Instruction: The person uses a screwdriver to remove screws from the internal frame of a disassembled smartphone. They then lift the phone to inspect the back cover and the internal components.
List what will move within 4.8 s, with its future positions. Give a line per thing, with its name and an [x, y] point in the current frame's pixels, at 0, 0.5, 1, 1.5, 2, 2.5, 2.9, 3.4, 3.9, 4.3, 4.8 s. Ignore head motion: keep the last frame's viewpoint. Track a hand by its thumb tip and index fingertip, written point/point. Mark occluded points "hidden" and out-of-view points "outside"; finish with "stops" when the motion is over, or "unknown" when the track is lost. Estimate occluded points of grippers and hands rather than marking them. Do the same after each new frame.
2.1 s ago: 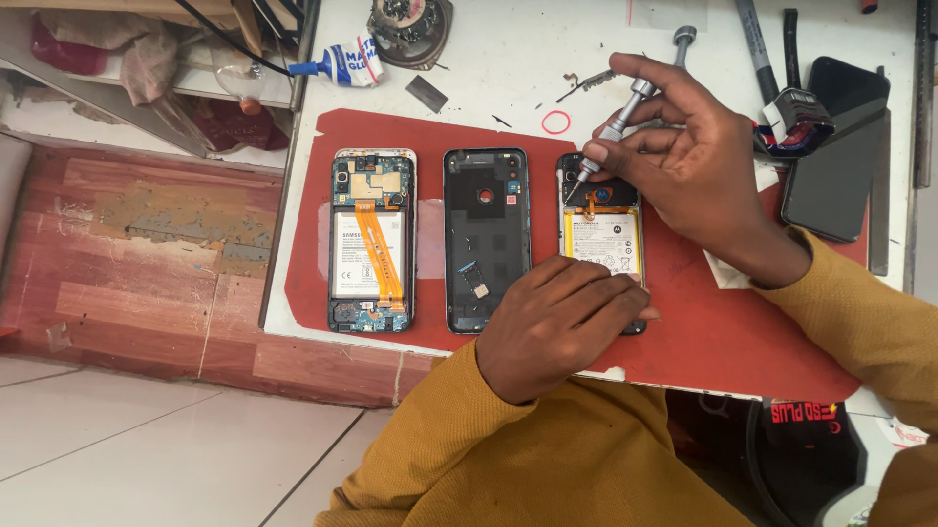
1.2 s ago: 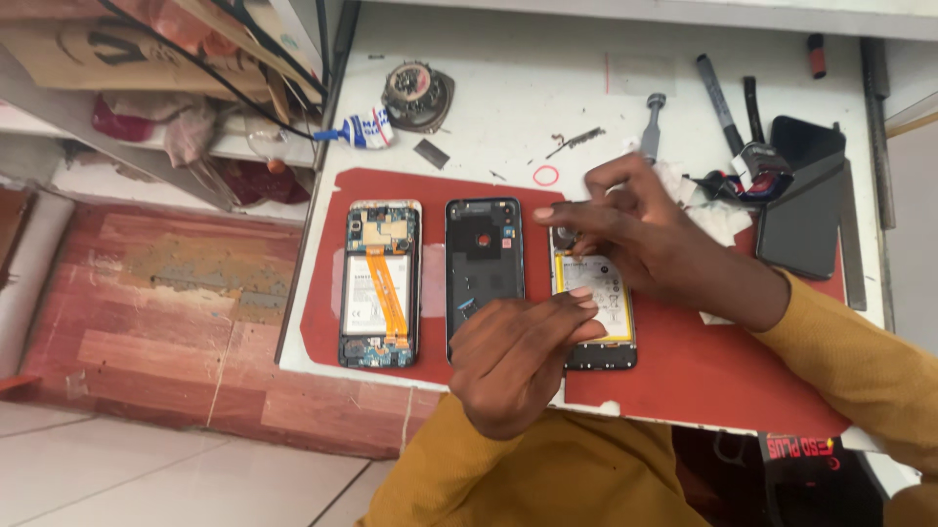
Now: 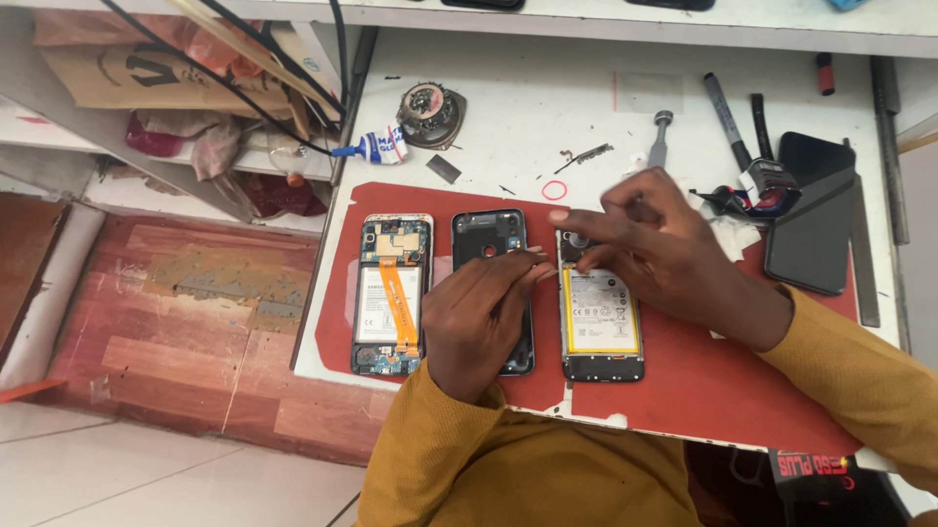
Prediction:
silver precision screwdriver: [576, 237] [576, 244] [573, 250] [586, 224] [625, 219] [617, 230] [629, 226] [634, 175] [626, 181] [615, 194] [606, 190]
left hand: [544, 266]/[533, 260] [542, 268]/[530, 259] [542, 269]/[530, 261] [535, 268]/[528, 256] [538, 273]/[531, 264] [551, 279]/[540, 271] [549, 279]/[538, 273] [552, 287]/[529, 284] [547, 284]/[527, 277] [545, 284]/[530, 280] [422, 256]/[424, 219]
right hand: [595, 254]/[562, 218] [614, 250]/[562, 229] [585, 257]/[555, 233] [583, 252]/[576, 192] [622, 235]/[681, 142] [613, 254]/[660, 160] [626, 239]/[687, 151] [633, 190]/[659, 108] [626, 195]/[645, 116] [614, 210]/[608, 150] [608, 208]/[602, 146]

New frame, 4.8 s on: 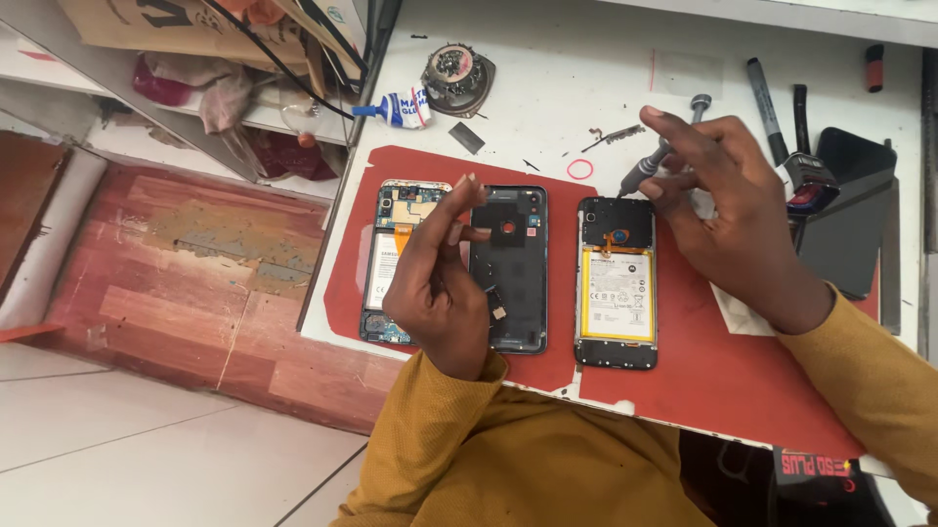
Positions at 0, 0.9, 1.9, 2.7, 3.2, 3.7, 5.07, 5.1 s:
silver precision screwdriver: [646, 167] [640, 168] [641, 169] [632, 202] [659, 174] [712, 140] [704, 146] [704, 146]
left hand: [449, 222]/[455, 183] [533, 236]/[530, 197] [557, 246]/[546, 229] [571, 253]/[557, 184] [565, 251]/[566, 197] [564, 243]/[561, 218] [552, 244]/[565, 228] [552, 244]/[565, 227]
right hand: [645, 186]/[648, 119] [635, 191]/[634, 133] [630, 196]/[632, 132] [628, 228]/[673, 143] [656, 190]/[726, 93] [703, 157]/[748, 73] [702, 169]/[724, 84] [702, 169]/[724, 84]

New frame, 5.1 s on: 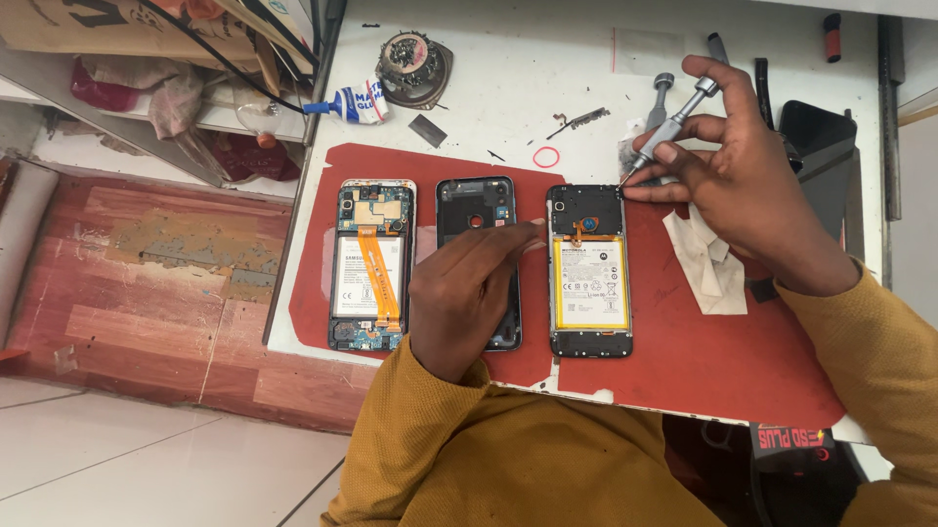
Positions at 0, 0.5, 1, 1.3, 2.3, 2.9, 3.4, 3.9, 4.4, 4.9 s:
silver precision screwdriver: [667, 130] [655, 132] [641, 152] [638, 152] [644, 150] [646, 144] [609, 194] [598, 214] [652, 141] [654, 135]
left hand: [519, 241]/[531, 224] [515, 240]/[530, 223] [514, 243]/[535, 222] [529, 244]/[532, 227] [540, 250]/[527, 248] [548, 260]/[532, 258] [559, 274]/[529, 270] [558, 275]/[531, 268] [559, 264]/[534, 243] [547, 249]/[530, 245]
right hand: [666, 154]/[682, 66] [673, 155]/[671, 66] [658, 164]/[621, 108] [680, 166]/[626, 121] [675, 170]/[629, 112] [640, 174]/[635, 97] [607, 212]/[642, 110] [591, 245]/[615, 148] [647, 150]/[693, 62] [648, 147]/[682, 56]

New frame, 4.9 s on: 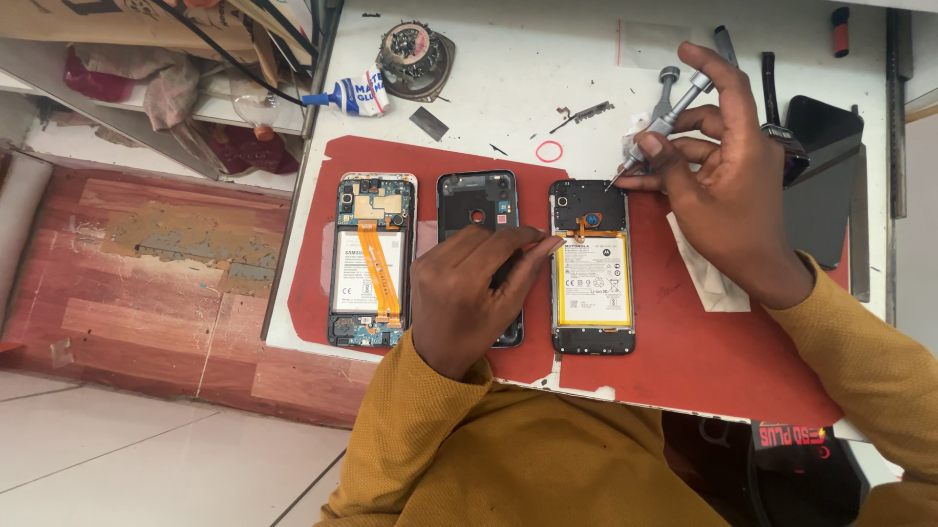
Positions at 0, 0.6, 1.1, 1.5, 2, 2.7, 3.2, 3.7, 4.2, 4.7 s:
silver precision screwdriver: [658, 129] [637, 143] [632, 149] [628, 163] [641, 152] [619, 165] [504, 250] [489, 222] [481, 213] [486, 275]
left hand: [549, 244]/[533, 240] [532, 231]/[513, 224] [483, 225]/[465, 222] [458, 236]/[443, 234] [381, 273]/[387, 250] [346, 293]/[367, 260] [342, 296]/[370, 264] [347, 286]/[379, 255] [341, 285]/[371, 257] [343, 270]/[374, 250]
right hand: [652, 141]/[688, 48] [640, 159]/[630, 85] [619, 184]/[619, 110] [651, 167]/[607, 143] [629, 179]/[633, 113] [620, 181]/[600, 128] [517, 263]/[501, 183] [495, 241]/[486, 151] [486, 234]/[483, 152] [496, 298]/[471, 211]

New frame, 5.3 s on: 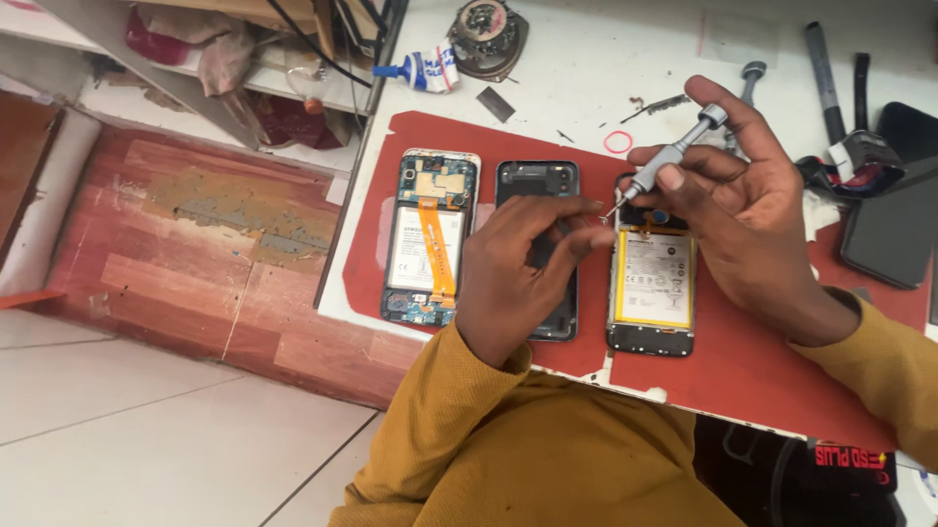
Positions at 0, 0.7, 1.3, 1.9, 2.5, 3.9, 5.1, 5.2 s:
silver precision screwdriver: [663, 161] [662, 164] [680, 164] [729, 124] [698, 127] [694, 127] [688, 135] [682, 138]
left hand: [610, 235]/[590, 206] [598, 229]/[590, 214] stops
right hand: [669, 175]/[695, 85] [669, 183]/[703, 84] [675, 186]/[753, 79] [727, 141]/[808, 42] [690, 144]/[761, 59] [686, 143]/[756, 62] [683, 149]/[747, 68] [672, 151]/[725, 66]

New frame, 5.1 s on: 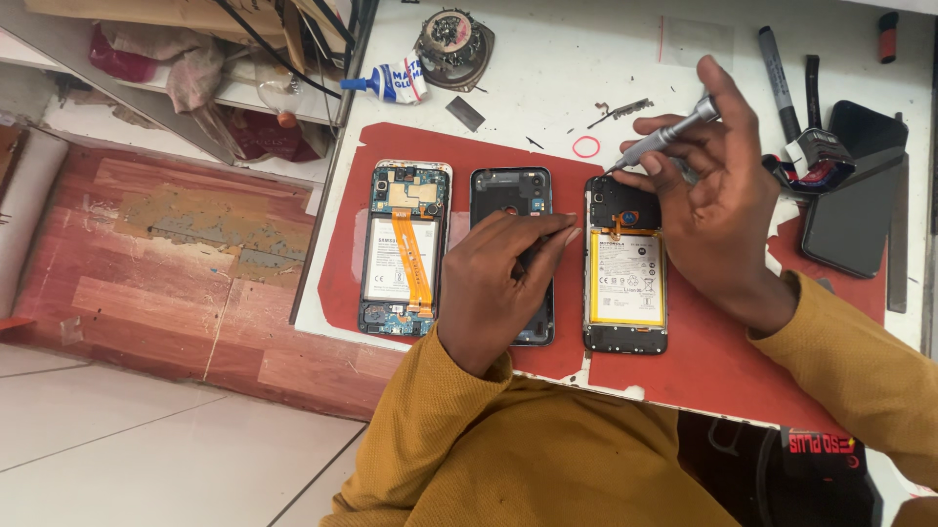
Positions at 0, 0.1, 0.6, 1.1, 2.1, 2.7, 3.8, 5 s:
silver precision screwdriver: [655, 141] [649, 144] [629, 141] [630, 137] [627, 126] [623, 135] [620, 178] [657, 140]
left hand: [569, 233]/[566, 216] [567, 234]/[564, 217] [570, 232]/[566, 218] [564, 230]/[563, 213] [571, 239]/[564, 228] [575, 241]/[565, 230] stops
right hand: [652, 154]/[706, 75] [640, 157]/[684, 74] [630, 164]/[637, 84] [635, 153]/[627, 77] [638, 136]/[629, 59] [619, 157]/[621, 84] [619, 204]/[656, 92] [659, 152]/[694, 58]

